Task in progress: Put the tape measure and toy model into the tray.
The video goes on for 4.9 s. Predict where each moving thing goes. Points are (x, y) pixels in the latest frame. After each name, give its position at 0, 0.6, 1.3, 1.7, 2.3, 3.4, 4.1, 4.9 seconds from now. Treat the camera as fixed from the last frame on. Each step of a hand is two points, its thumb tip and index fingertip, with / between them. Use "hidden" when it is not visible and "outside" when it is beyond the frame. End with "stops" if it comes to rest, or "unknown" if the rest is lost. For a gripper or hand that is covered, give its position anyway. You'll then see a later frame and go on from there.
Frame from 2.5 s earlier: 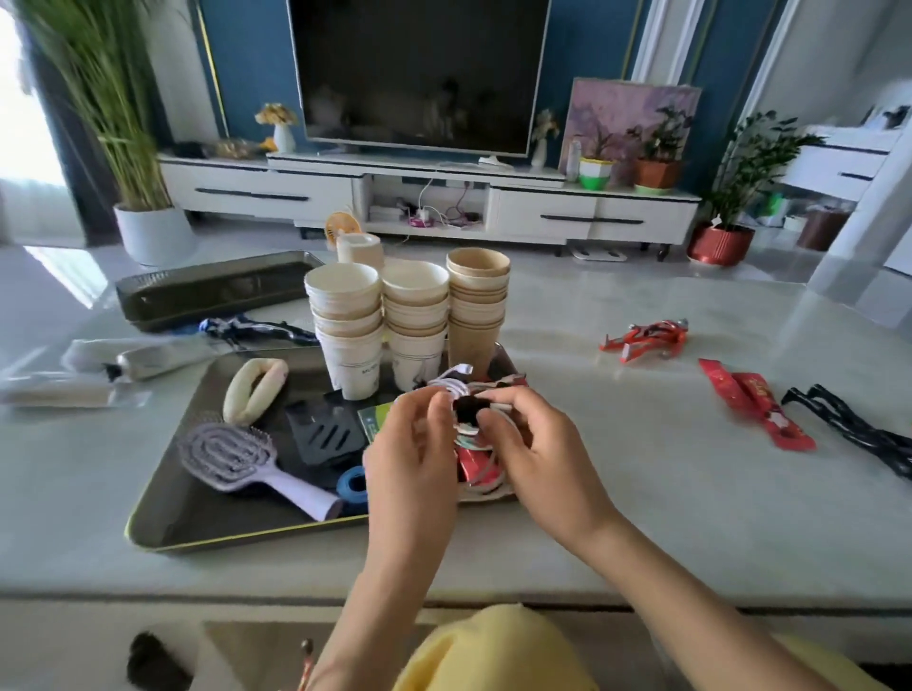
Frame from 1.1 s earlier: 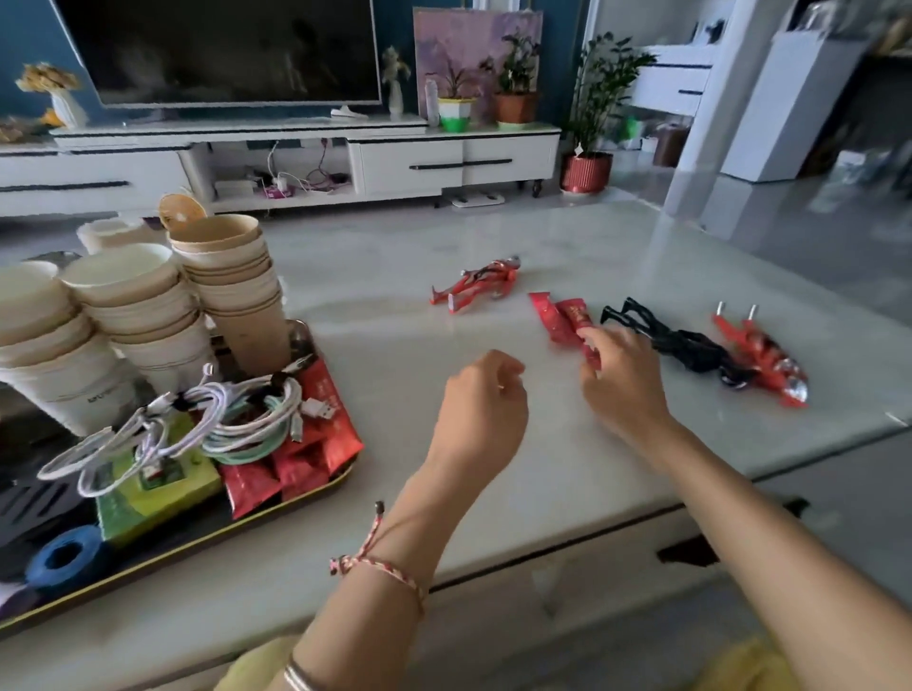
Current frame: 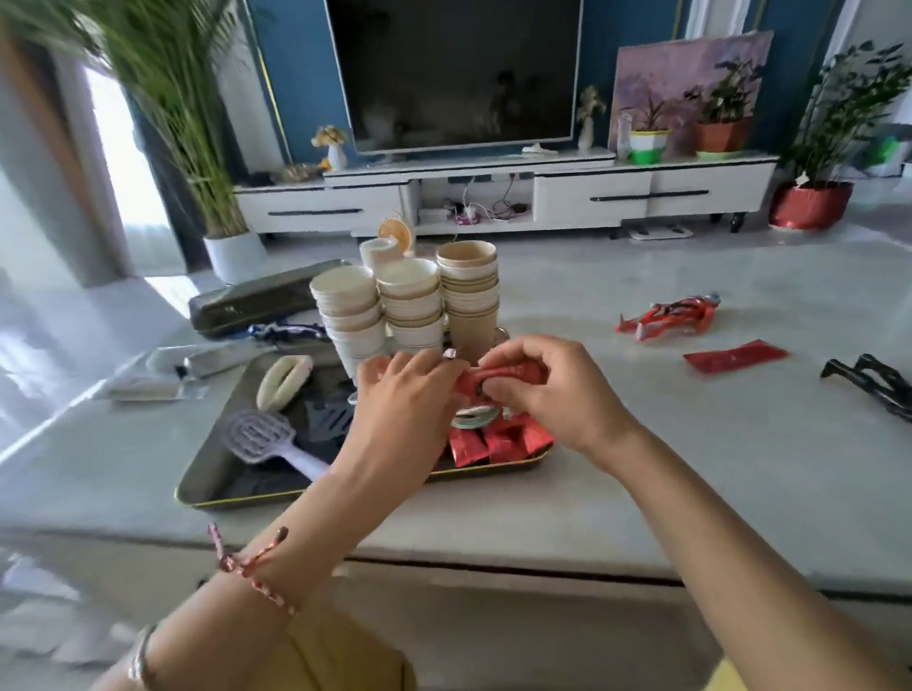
red sachet with gold lettering: (499, 376) (401, 454) (380, 460) (380, 460) (380, 460) hidden hidden hidden
red sachet: (734, 356) (734, 356) (734, 356) (721, 341) (588, 378) (387, 447) (420, 449) (420, 449)
left hand: (474, 382)/(482, 347) (384, 441)/(399, 430) (501, 394)/(517, 385) (523, 401)/(540, 394) (468, 407)/(494, 396) (335, 388)/(353, 368) (415, 396)/(435, 376) (520, 368)/(544, 363)
right hand: (492, 385)/(491, 364) (443, 435)/(444, 433) (617, 381)/(625, 351) (689, 366)/(685, 370) (604, 407)/(611, 397) (442, 438)/(419, 405) (455, 430)/(450, 386) (614, 346)/(625, 336)

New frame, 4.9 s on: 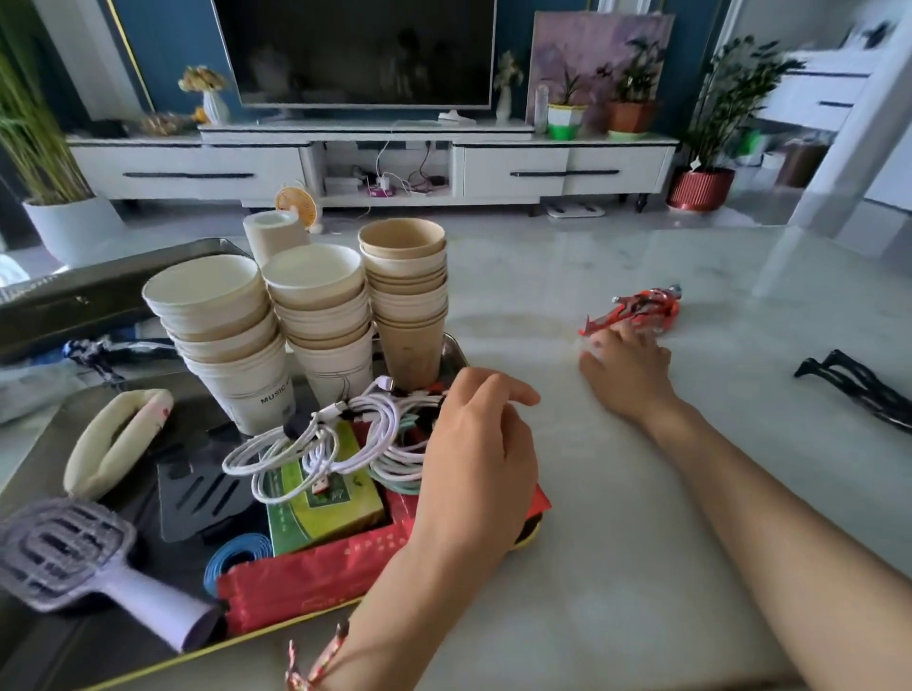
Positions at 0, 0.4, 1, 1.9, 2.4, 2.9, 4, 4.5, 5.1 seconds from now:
red and silver action figure: (637, 311) (596, 351) (602, 340) (195, 486) stops
purple, silver and black action figure: (862, 386) (862, 386) (862, 386) (862, 386) (910, 409) outside (320, 429) stops
left hand: (501, 408)/(534, 399) (480, 423)/(517, 414) (334, 427)/(363, 407) (201, 437)/(229, 405) (629, 466)/(654, 452) (599, 483)/(652, 482) (311, 495)/(240, 403) (473, 464)/(486, 396) (680, 475)/(711, 441)
right hand: (588, 352)/(596, 338) (558, 358)/(593, 392) (612, 390)/(626, 356) (335, 411)/(319, 369) (890, 450)/outside (897, 453)/outside (309, 398)/(326, 391) (531, 351)/(524, 362) outside

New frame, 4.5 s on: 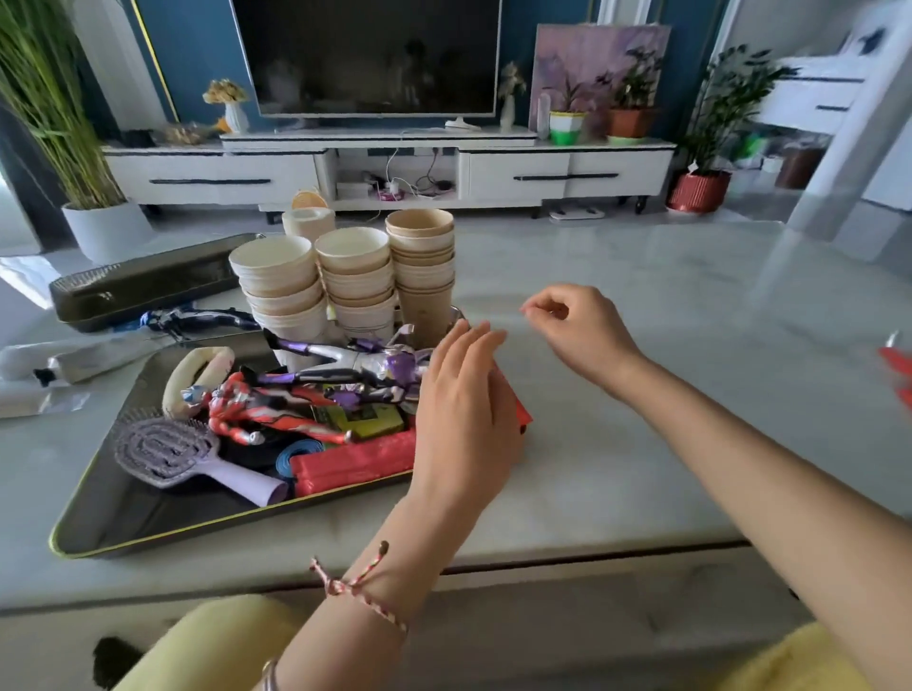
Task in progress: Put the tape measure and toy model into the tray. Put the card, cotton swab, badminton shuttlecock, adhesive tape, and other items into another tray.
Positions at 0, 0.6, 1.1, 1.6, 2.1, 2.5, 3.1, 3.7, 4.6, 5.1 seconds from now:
orange-red action figure: (899, 365) outside (786, 247) (397, 345) (342, 469) (344, 463) (282, 417) (534, 367) stops
large dark gold-rimmed tray: (285, 435) (285, 435) (285, 435) (285, 435) (285, 435) (285, 435) (285, 435) (339, 411) (499, 375) (548, 367)
left hand: (480, 372)/(489, 327) (633, 391)/(658, 367) (583, 366)/(608, 327) (174, 326)/(185, 309) (240, 403)/(237, 365) (247, 435)/(248, 417) (204, 436)/(211, 403) (122, 442)/(87, 434) (326, 392)/(310, 385) (383, 374)/(388, 379)
right hand: (524, 303)/(519, 314) outside (792, 281)/(809, 239) (445, 377)/(422, 325) (404, 448)/(373, 410) (389, 461)/(389, 409) (336, 400)/(350, 393) (487, 321)/(482, 304) (623, 317)/(628, 342) (590, 265)/(567, 261)

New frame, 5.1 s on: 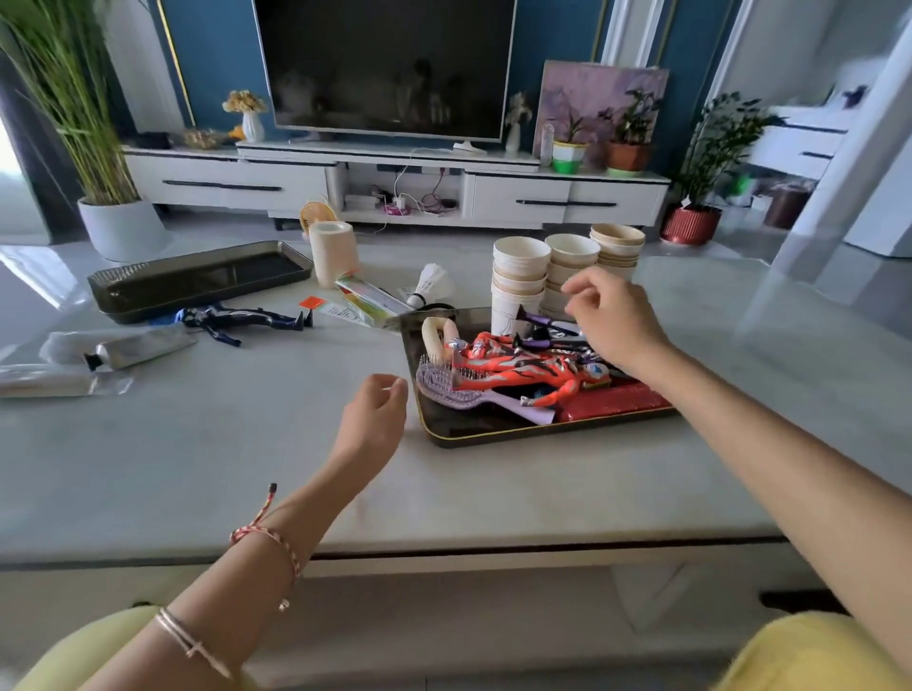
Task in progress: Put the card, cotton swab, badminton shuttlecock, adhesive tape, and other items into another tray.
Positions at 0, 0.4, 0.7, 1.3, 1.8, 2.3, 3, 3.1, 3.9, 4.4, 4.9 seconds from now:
blue and black action figure: (239, 319) (239, 319) (239, 319) (288, 321) (513, 341) (495, 357) (535, 363) stops
white tube with black cap: (142, 348) (142, 348) (142, 348) (142, 348) (142, 348) (142, 348) (142, 348) (142, 348) (157, 351) (425, 271) (467, 330)
left hand: (401, 377)/(403, 382) (263, 368)/(267, 359) (244, 360)/(247, 351) (242, 308)/(255, 321) (431, 328)/(437, 306) (449, 341)/(445, 309) (280, 346)/(271, 324) (238, 349)/(230, 327) (117, 348)/(122, 330) (331, 313)/(335, 298) (330, 329)/(334, 309)
right hand: (586, 292)/(566, 287) (319, 341)/(318, 315) (257, 336)/(259, 290) (301, 320)/(308, 313) (561, 340)/(563, 330) (523, 341)/(522, 319) (311, 331)/(310, 318) (277, 346)/(276, 331) (153, 345)/(153, 343) (426, 270)/(423, 265) (421, 316)/(462, 343)

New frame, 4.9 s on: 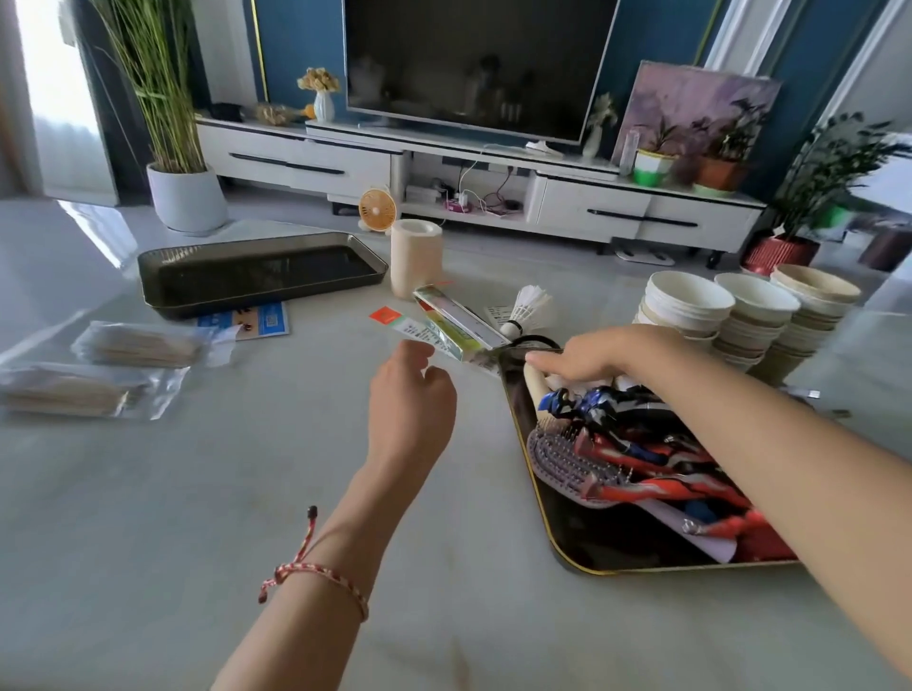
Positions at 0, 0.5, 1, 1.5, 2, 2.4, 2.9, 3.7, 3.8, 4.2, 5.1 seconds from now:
smaller dark gold-rimmed tray: (262, 272) (262, 272) (262, 272) (262, 272) (262, 272) (261, 265) (199, 267) (311, 517) (317, 510) (331, 480) (294, 479)
packaged ruler with orange label: (462, 316) (445, 306) (451, 303) (422, 315) (442, 333) (442, 333) (442, 333) (442, 333) (442, 333) (424, 320) (224, 326)
left hand: (422, 369)/(426, 340) (365, 356)/(374, 338) (323, 364)/(335, 351) (318, 364)/(328, 349) (241, 369)/(249, 353) (203, 367)/(212, 355) (136, 346)/(137, 320) (68, 556)/(104, 485) (72, 564)/(97, 488) (118, 489)/(134, 430) (149, 466)/(109, 394)
right hand: (529, 358)/(576, 397) (449, 342)/(450, 316) (447, 340)/(439, 314) (423, 356)/(415, 334) (294, 337)/(289, 295) (252, 306)/(245, 290) (234, 285)/(218, 289) (284, 619)/(274, 636) (239, 603)/(239, 621) (434, 351)/(424, 314) (283, 345)/(257, 321)

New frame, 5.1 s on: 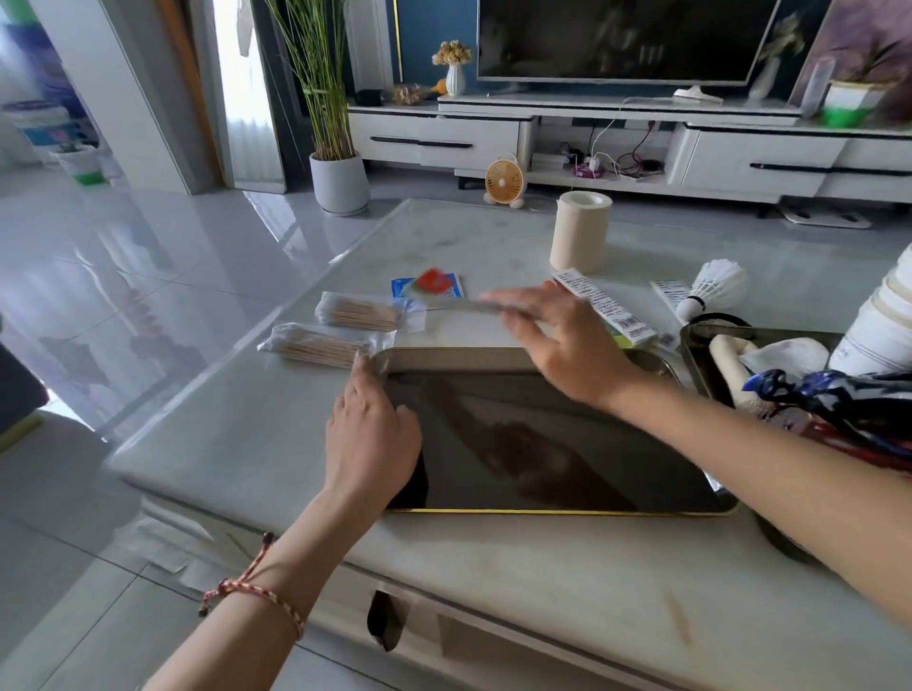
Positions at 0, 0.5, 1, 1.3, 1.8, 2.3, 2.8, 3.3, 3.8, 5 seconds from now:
packaged ruler with orange label: (477, 298) (462, 382) (485, 371) stops
packaged ruler with orange label: (604, 305) (604, 305) (589, 292) (590, 263) (487, 368) (478, 380) stops
packaged ruler with orange label: (555, 291) (555, 291) (555, 291) (555, 291) (555, 291) (555, 291) (555, 291) (555, 291) (586, 304) (469, 365)
green and yellow box: (618, 338) (618, 338) (618, 338) (618, 338) (618, 338) (581, 321) (589, 293) (650, 406) stops
left hand: (395, 408)/(363, 350) (437, 396)/(434, 353) (454, 400)/(435, 359) (419, 382)/(404, 332) (431, 381)/(445, 337) (468, 383)/(461, 352) (469, 387)/(457, 356) (472, 386)/(466, 356) (466, 382)/(463, 348) (373, 371)/(370, 320)
right hand: (503, 315)/(480, 293) (534, 375)/(474, 352) (625, 316)/(625, 314) (637, 269)/(630, 269) (528, 341)/(514, 345) (578, 307)/(605, 290) (560, 296)/(599, 249) (583, 369)/(633, 356) (607, 311)/(613, 296) (476, 360)/(446, 346)

